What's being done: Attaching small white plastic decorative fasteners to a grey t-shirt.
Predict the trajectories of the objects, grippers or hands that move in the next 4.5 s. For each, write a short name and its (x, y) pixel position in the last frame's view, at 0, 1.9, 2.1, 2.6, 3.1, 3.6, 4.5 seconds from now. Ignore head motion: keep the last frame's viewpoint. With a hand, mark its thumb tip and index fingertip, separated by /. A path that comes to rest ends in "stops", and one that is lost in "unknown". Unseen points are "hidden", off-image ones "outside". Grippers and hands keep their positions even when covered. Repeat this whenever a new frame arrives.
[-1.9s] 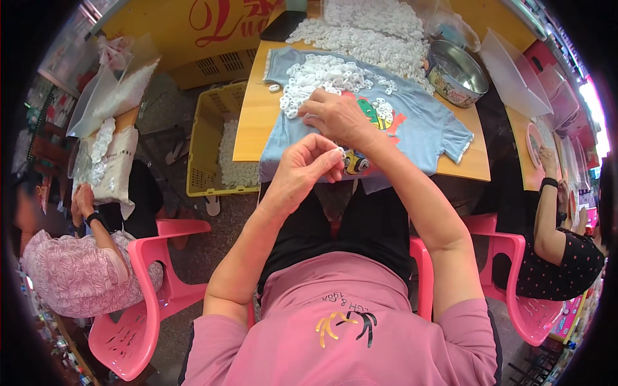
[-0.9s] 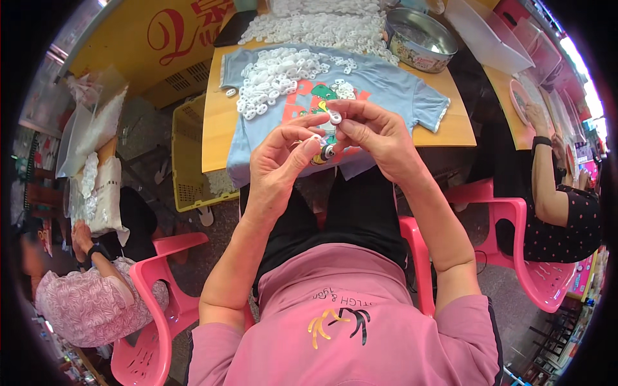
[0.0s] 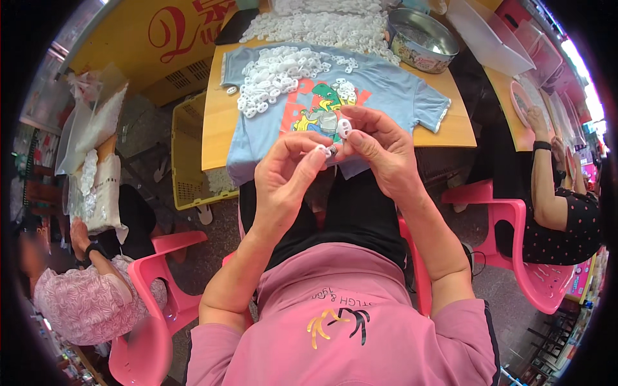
small white plastic fastener insert: (323, 151) (332, 140) (333, 140) (336, 144) (296, 161) hidden hidden
white oval plastic fastener shell: (344, 128) (338, 136) (336, 136) (340, 138) (297, 159) hidden hidden
left hand: (320, 156)/(321, 150) (330, 143)/(330, 148) (333, 144)/(331, 148) (329, 145)/(336, 132) (304, 170)/(322, 158) (179, 142)/(178, 134) (326, 130)/(327, 117)
right hand: (355, 134)/(343, 114) (348, 141)/(339, 125) (345, 143)/(336, 131) (353, 137)/(344, 109) (317, 161)/(317, 109) (371, 85)/(367, 79) (363, 93)/(360, 87)

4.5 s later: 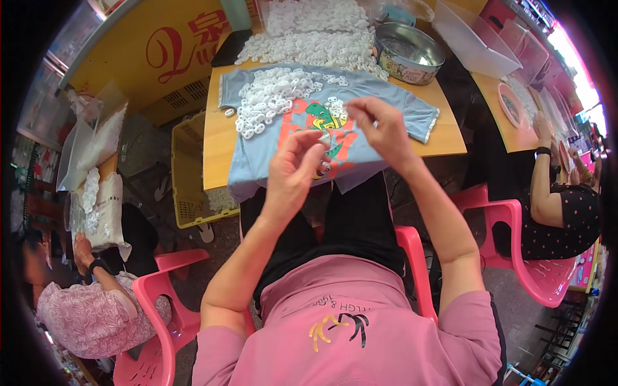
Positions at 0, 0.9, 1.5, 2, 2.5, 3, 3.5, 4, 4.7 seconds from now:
small white plastic fastener insert: hidden (347, 147) (331, 150) (331, 153) (331, 154) (331, 157) (336, 157) stops
left hand: (320, 147)/(320, 135) (344, 155)/(346, 144) (325, 153)/(326, 149) (325, 154)/(328, 152) (327, 155)/(330, 156) (326, 158)/(328, 159) (334, 159)/(334, 157) (335, 161)/(336, 160) (336, 163)/(336, 162)
right hand: (354, 110)/(351, 104) (355, 151)/(350, 147) (378, 98)/(380, 95) (380, 97)/(379, 93) (379, 102)/(380, 99) (381, 98)/(378, 94) (351, 150)/(343, 150) stops

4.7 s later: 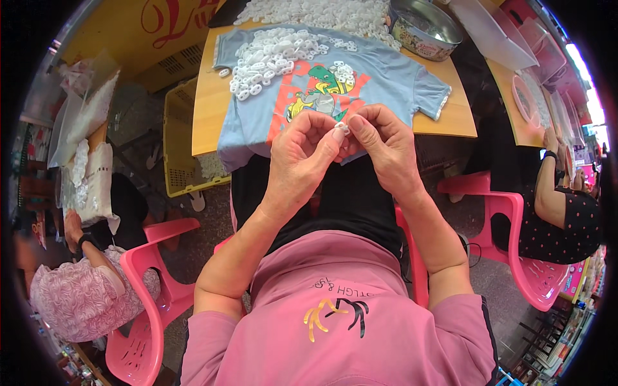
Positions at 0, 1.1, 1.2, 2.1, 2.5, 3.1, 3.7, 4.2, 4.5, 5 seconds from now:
small white plastic fastener insert: (342, 127) (341, 129) (341, 129) (340, 128) (342, 130) (334, 123) (343, 146) (324, 129) (282, 124) (271, 127)
left hand: (340, 130)/(340, 129) (342, 132)/(338, 133) (342, 133)/(337, 135) (340, 130)/(336, 131) (341, 131)/(336, 133) (331, 123)/(329, 125) (342, 146)/(338, 146) (325, 134)/(322, 134) (282, 127)/(283, 129) (270, 128)/(271, 131)
right hand: (357, 120)/(350, 122) (353, 123)/(349, 124) (352, 124)/(348, 124) (357, 122)/(347, 126) (359, 120)/(347, 127) (348, 119)/(343, 121) (351, 142)/(359, 137) (329, 124)/(331, 128) (306, 84)/(309, 86) (296, 74)/(299, 67)

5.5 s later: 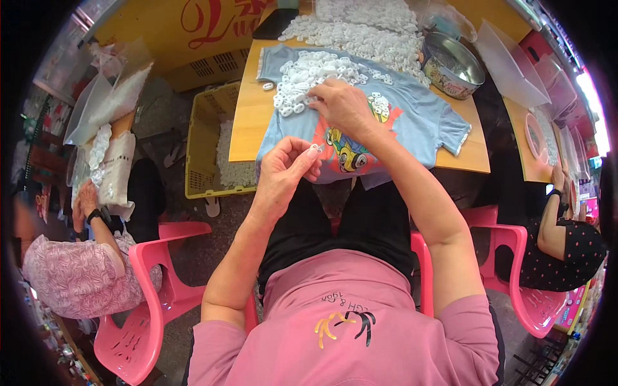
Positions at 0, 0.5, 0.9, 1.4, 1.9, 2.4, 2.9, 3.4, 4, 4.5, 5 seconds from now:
small white plastic fastener insert: (316, 148) (325, 141) (351, 137) (351, 133) (356, 148) (352, 147) (362, 158) (367, 159) (370, 155) stops
white oval plastic fastener shell: (311, 100) (346, 108) (363, 125) (364, 134) (368, 145) (371, 146) (372, 150) (382, 147) stops
left hand: (315, 150)/(314, 152) (323, 143)/(323, 144) (348, 139)/(349, 139) (346, 135)/(350, 131) (354, 150)/(356, 146) (350, 151)/(353, 146) (360, 161)/(361, 157) (366, 160)/(366, 157) (369, 156)/(368, 155) stops
right hand: (314, 102)/(315, 94) (357, 108)/(348, 109) (377, 128)/(367, 119) (374, 137)/(368, 129) (378, 145)/(368, 134) (385, 146)/(374, 134) (382, 146)/(372, 138) (393, 148)/(381, 134) stops

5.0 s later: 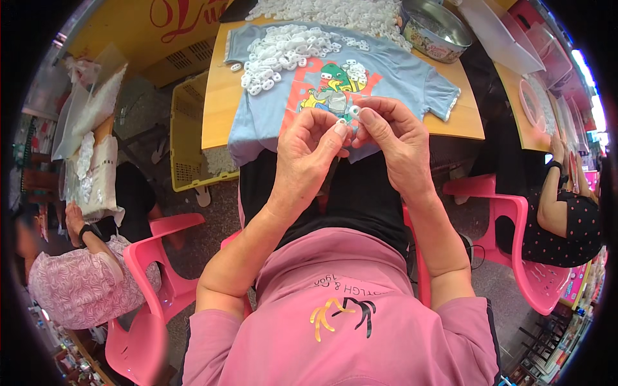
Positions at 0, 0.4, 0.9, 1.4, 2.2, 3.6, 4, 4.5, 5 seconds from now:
small white plastic fastener insert: (342, 123) (343, 120) (342, 124) (340, 121) (338, 136) hidden hidden hidden hidden
white oval plastic fastener shell: (354, 112) (352, 112) (346, 118) (342, 118) (339, 134) hidden hidden hidden hidden
left hand: (343, 125)/(342, 124) (344, 126)/(342, 124) (343, 128)/(342, 128) (340, 128)/(338, 129) (353, 152)/(366, 127) (200, 118)/(184, 101) (293, 105)/(294, 92) (334, 114)/(333, 106) (344, 115)/(345, 111)
right hand: (367, 114)/(358, 104) (363, 115)/(357, 103) (357, 124)/(350, 109) (350, 125)/(345, 112) (358, 140)/(354, 87) (329, 77)/(330, 72) (321, 75)/(318, 65) (350, 106)/(344, 104) (403, 66)/(402, 62)

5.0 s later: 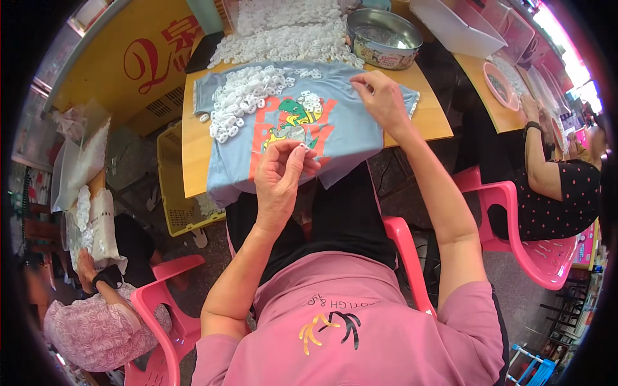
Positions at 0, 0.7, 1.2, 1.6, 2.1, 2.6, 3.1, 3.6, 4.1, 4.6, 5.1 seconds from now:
small white plastic fastener insert: (303, 147) (307, 151) (291, 150) (294, 151) (299, 152) (301, 152) (303, 152) (304, 148) (299, 149) stops
right hand: (355, 85)/(354, 81) (349, 82)/(349, 79) (353, 77)/(350, 73) (365, 82)/(361, 72) (364, 92)/(354, 92) (360, 94)/(352, 94) (361, 92)/(359, 90) (334, 131)/(327, 129) (321, 138)/(310, 136) (320, 140)/(309, 140) (315, 146)/(307, 144)

